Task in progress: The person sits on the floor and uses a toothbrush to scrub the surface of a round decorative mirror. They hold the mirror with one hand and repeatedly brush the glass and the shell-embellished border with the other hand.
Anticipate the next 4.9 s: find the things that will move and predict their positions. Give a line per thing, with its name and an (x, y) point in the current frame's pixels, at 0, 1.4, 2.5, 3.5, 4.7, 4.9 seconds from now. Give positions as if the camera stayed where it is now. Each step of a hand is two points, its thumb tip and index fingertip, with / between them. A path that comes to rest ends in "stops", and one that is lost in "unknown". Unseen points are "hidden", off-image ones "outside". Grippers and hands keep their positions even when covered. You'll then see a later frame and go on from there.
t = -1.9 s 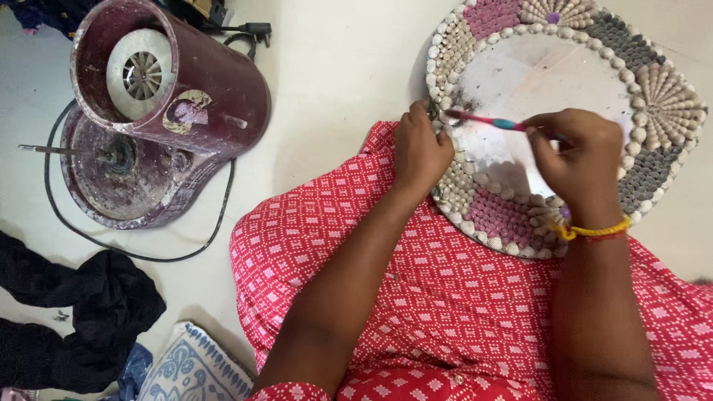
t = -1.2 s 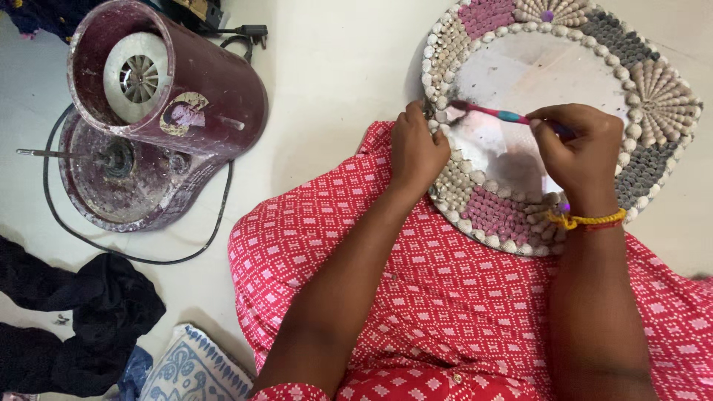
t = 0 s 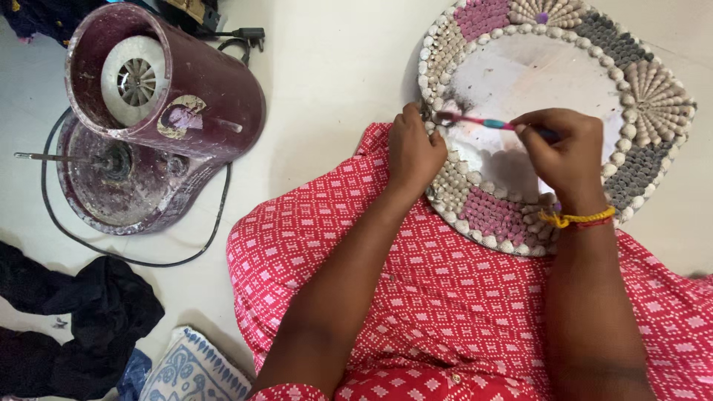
pink and teal toothbrush: (496, 124) (502, 121) (491, 131) (488, 128) (476, 113) (474, 125)
left hand: (435, 134)/(412, 104) (433, 136)/(410, 107) (409, 113)/(400, 104) (410, 113)/(402, 104) (402, 101)/(403, 114) (401, 101)/(401, 114)
right hand: (521, 123)/(517, 118) (531, 122)/(526, 119) (523, 129)/(520, 127) (515, 125)/(511, 130) (489, 110)/(500, 107) (493, 125)/(500, 120)

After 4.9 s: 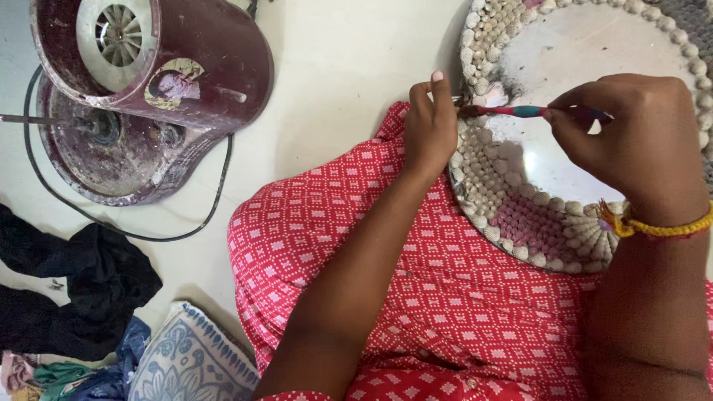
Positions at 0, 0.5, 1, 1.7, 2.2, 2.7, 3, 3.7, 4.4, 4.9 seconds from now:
pink and teal toothbrush: (529, 111) (529, 103) (530, 108) (541, 107) (525, 114) (522, 117) (527, 109) (553, 103) (530, 110) (552, 112)
right hand: (553, 113)/(564, 107) (553, 108)/(562, 102) (552, 108)/(560, 103) (571, 111)/(578, 100) (548, 114)/(552, 111) (540, 108)/(546, 113) (552, 113)/(556, 107) (579, 103)/(589, 94) (552, 110)/(554, 111) (579, 110)/(582, 109)

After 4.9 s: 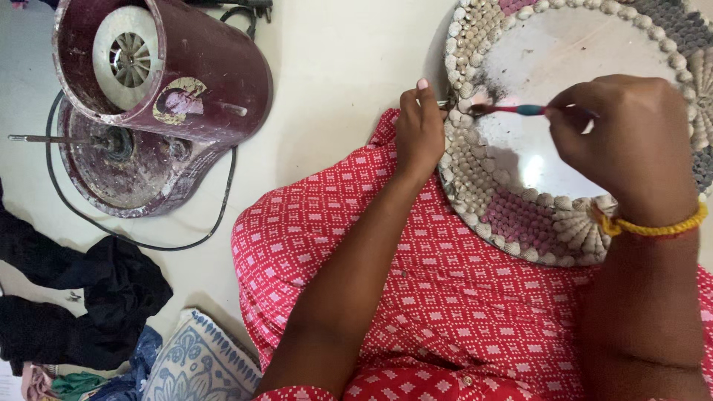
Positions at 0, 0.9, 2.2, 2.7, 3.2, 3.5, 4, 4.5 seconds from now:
pink and teal toothbrush: (533, 110) (538, 103) (546, 94) (533, 93) (524, 94) (549, 91) (541, 92) (524, 102)
right hand: (558, 107)/(561, 106) (564, 104)/(568, 101) (570, 93)/(580, 84) (562, 98)/(567, 90) (546, 91)/(551, 90) (575, 89)/(582, 79) (573, 95)/(579, 85) (551, 99)/(557, 96)

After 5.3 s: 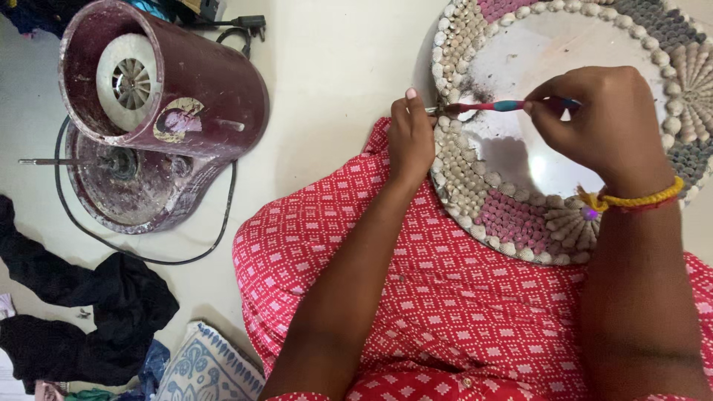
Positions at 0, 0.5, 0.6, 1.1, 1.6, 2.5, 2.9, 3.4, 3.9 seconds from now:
pink and teal toothbrush: (508, 106) (529, 104) (531, 99) (520, 100) (507, 106) (508, 118) (509, 127) (522, 126) (509, 120)
right hand: (531, 101)/(538, 100) (551, 99)/(557, 93) (553, 94)/(561, 87) (541, 99)/(544, 90) (529, 109)/(531, 102) (527, 120)/(530, 112) (530, 127)/(535, 120) (548, 127)/(552, 124) (535, 126)/(538, 120)

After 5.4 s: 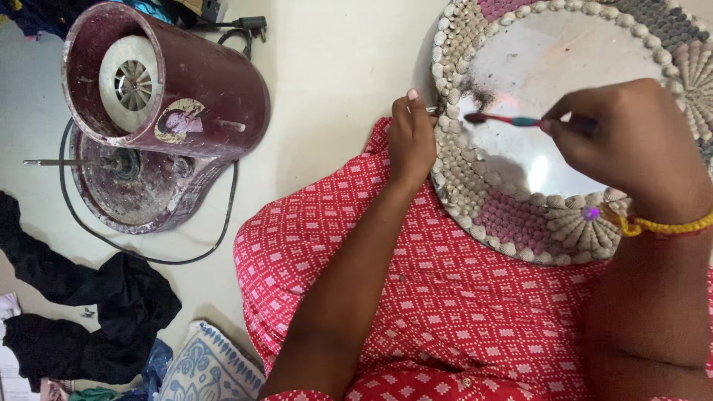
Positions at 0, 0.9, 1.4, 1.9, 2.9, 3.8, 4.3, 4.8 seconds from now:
pink and teal toothbrush: (527, 121) (511, 120) (500, 128) (499, 136) (526, 126) (511, 118) (498, 117) (490, 122)
right hand: (559, 126)/(563, 120) (530, 129)/(538, 125) (523, 132)/(523, 130) (521, 142)/(522, 140) (552, 135)/(554, 129) (532, 124)/(536, 123) (515, 122)/(519, 123) (513, 127)/(510, 124)

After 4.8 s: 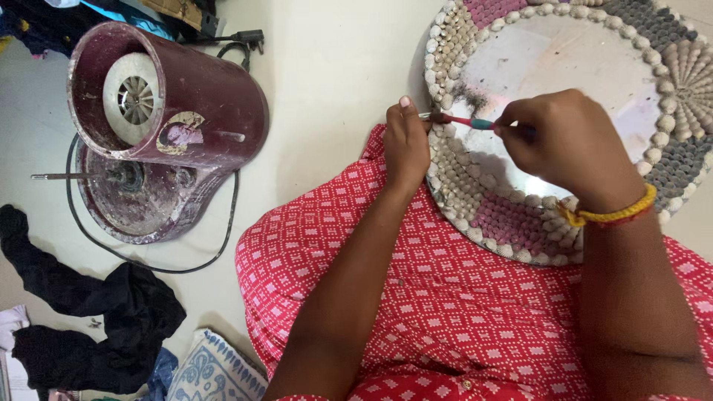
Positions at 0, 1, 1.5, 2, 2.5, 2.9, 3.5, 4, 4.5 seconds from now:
pink and teal toothbrush: (485, 125) (501, 122) (512, 119) (514, 115) (498, 116) (495, 117) (511, 117) (499, 112) (495, 119)
right hand: (507, 129)/(505, 127) (517, 127)/(520, 125) (536, 126)/(537, 121) (536, 124)/(541, 118) (518, 123)/(522, 122) (517, 125)/(523, 124) (532, 121)/(538, 120) (517, 117)/(523, 116) (514, 128)/(522, 127)

